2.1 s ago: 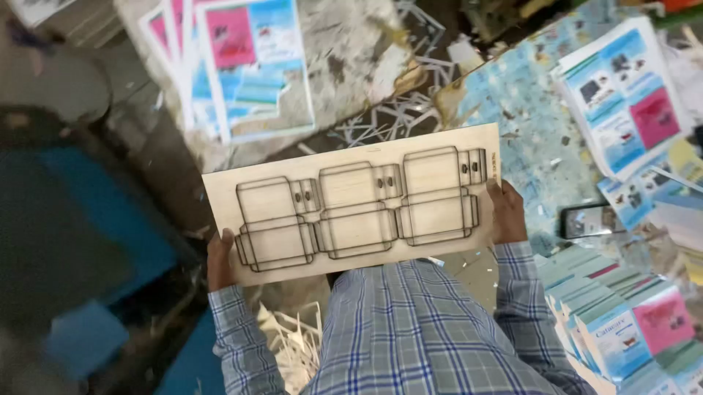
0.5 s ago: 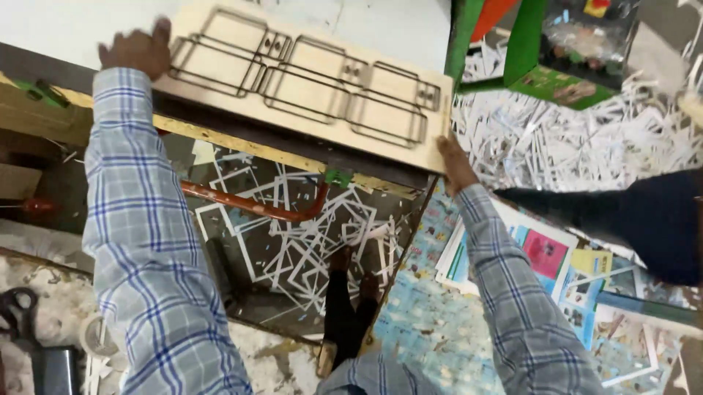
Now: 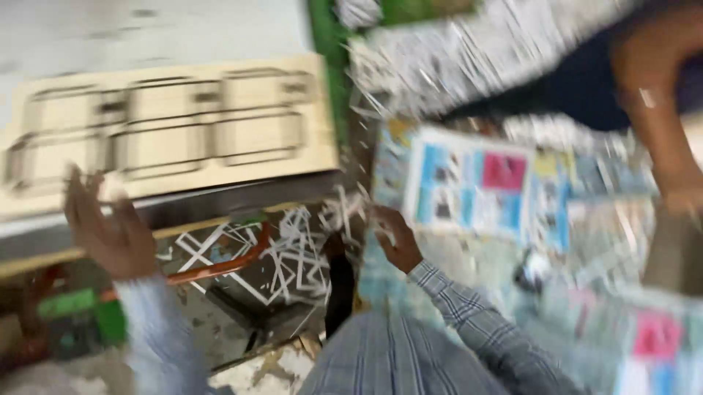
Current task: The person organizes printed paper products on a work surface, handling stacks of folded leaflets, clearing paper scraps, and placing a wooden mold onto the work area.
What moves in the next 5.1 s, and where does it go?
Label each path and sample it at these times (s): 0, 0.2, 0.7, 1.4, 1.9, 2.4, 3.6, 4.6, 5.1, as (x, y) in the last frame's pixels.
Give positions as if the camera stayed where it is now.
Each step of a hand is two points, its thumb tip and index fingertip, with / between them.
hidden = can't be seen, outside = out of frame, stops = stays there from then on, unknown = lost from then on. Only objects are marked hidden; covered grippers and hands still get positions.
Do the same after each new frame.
stack of pink and blue printed sheets: (470, 184) (470, 184) (470, 184) (474, 185) (464, 188) (473, 200) (458, 262) (466, 288) (442, 269)
left hand: (123, 211)/(97, 189) (331, 240)/(332, 226) (467, 163)/(475, 126) (464, 169)/(485, 128) (459, 158)/(473, 122) (468, 175)/(460, 166) (472, 212)/(475, 207) (517, 264)/(531, 266) (582, 88)/(598, 77)
right hand: (380, 231)/(378, 211) (416, 289)/(417, 272) (422, 297)/(425, 278) (416, 286)/(425, 268) (417, 271)/(434, 255) (434, 260)/(455, 252) (452, 312)/(458, 311) (445, 318)/(452, 324) (446, 320)/(450, 324)

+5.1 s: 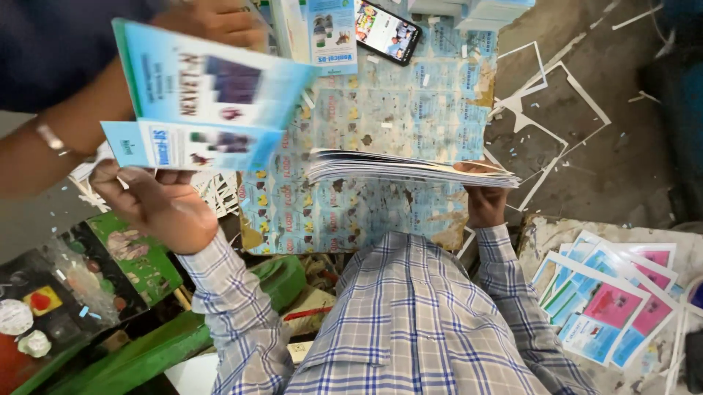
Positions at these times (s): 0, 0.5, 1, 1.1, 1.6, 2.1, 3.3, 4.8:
stack of pink and blue printed sheets: (409, 170) (411, 179) (404, 185) (404, 193) (417, 182) (398, 169) (410, 210) (410, 200)
single blue leaflet: (203, 104) (265, 177) stops
left hand: (148, 172)/(128, 168) (334, 197)/(274, 135) (343, 168)/(351, 155) (347, 171)/(358, 159) (387, 178)/(396, 170) (342, 170)/(342, 154) (416, 203)/(409, 160) (456, 207)/(436, 187)
right hand: (467, 181)/(472, 174) (468, 185)/(482, 164) (480, 191)/(471, 162) (472, 195)/(449, 172) (476, 155)/(475, 137) (462, 164)/(463, 151) (468, 204)/(463, 195) (478, 186)/(467, 179)

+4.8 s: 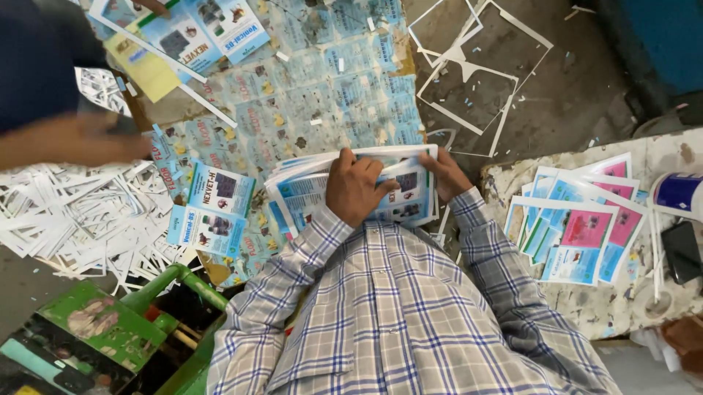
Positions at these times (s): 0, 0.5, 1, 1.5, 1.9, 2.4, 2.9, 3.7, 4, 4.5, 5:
stack of pink and blue printed sheets: (357, 192) (357, 201) (361, 194) (259, 79) (249, 93) (302, 160) (336, 177) (328, 146) (303, 138) (314, 133) (312, 109)
bunch of white paper trim frames: hidden (346, 168) (345, 145) (384, 175) (406, 165) (409, 169) (577, 104) (427, 78) stops
left hand: (399, 187)/(376, 172) (403, 209)/(382, 204) (385, 193)/(360, 183) (202, 58)/(190, 67) (176, 72)/(178, 71) (262, 122)/(264, 122) (317, 141)/(311, 143) (318, 170)/(316, 128) (262, 164)/(203, 107) (257, 149)/(227, 116) (252, 135)/(242, 118)
right hand: (420, 157)/(410, 152) (409, 139)/(404, 150) (400, 132)/(396, 135) (415, 151)/(417, 144) (473, 143)/(471, 140) (476, 139)/(472, 145) (603, 122)/(634, 105) (369, 151)/(364, 136) (357, 151)/(378, 101) (367, 136)/(384, 93) (374, 119)/(377, 103)

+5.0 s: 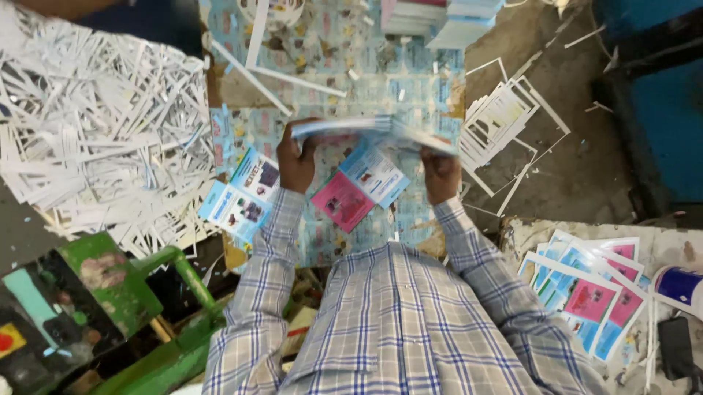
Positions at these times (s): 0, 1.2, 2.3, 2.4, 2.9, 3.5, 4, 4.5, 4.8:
stack of pink and blue printed sheets: (376, 128) (378, 201) (381, 164) (383, 160) (341, 153) (292, 125) stops
stack of blue leaflets: hidden hidden (413, 147) (413, 145) (401, 160) (401, 156) (396, 159) (394, 153) (386, 159)
left hand: (317, 136)/(314, 120) (348, 200)/(350, 194) (386, 182)/(389, 175) (391, 181)/(392, 175) (339, 177)/(342, 170) (369, 168)/(368, 153) (364, 164)/(354, 124) (358, 161)/(369, 149) (364, 161)/(369, 154)
right hand: (422, 152)/(428, 139) (426, 192)/(416, 186) (400, 191)/(394, 180) (420, 183)/(401, 180) (422, 175)/(406, 169) (435, 175)/(444, 155) (424, 170)/(447, 139) (414, 166)/(431, 143) (406, 161)/(408, 155)

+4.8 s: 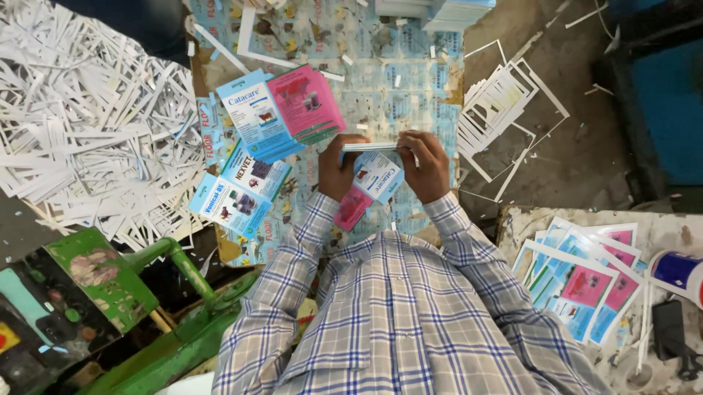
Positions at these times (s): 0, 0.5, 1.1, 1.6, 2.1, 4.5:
stack of blue leaflets: (379, 146) (392, 143) (395, 165) (408, 113) outside hidden
left hand: (355, 148)/(361, 141) (357, 148)/(356, 132) (359, 158)/(371, 140) (310, 151)/(296, 119) (226, 210)/(217, 191) (243, 172)/(229, 158)
right hand: (400, 148)/(402, 141) (456, 142)/(466, 107) (420, 163)/(434, 126) (464, 88)/(456, 64) outside outside

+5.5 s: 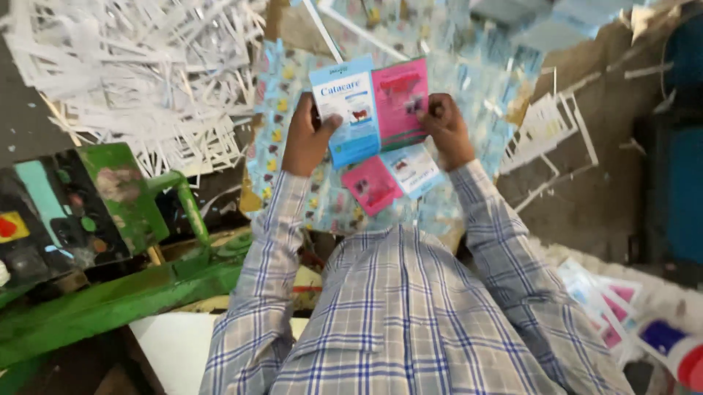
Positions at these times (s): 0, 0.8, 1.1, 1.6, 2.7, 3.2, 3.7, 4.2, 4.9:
stack of pink and blue printed sheets: (371, 110) (394, 161) (378, 151) (376, 139) (349, 89) stops
loose bunch of white-bordered printed sheets: (599, 307) (599, 307) (599, 307) (599, 307) outside outside outside outside (455, 190)
single blue leaflet: hidden hidden hidden hidden hidden hidden (623, 319) (594, 294) (515, 210)
left hand: (336, 121)/(327, 106) (405, 169)/(414, 168) (398, 127)/(401, 120) (358, 125)/(357, 116) (583, 283)/(613, 261) (581, 269)/(585, 249) (569, 258)/(569, 241) (545, 221)/(547, 207) (351, 139)/(364, 111)
right hand: (418, 118)/(422, 108) (454, 190)/(449, 187) (484, 213)/(476, 196) (435, 196)/(456, 170) (553, 348)/(558, 354) (566, 341)/(580, 368) (562, 305)/(591, 315) (580, 298)/(612, 319) (535, 225)/(543, 216)

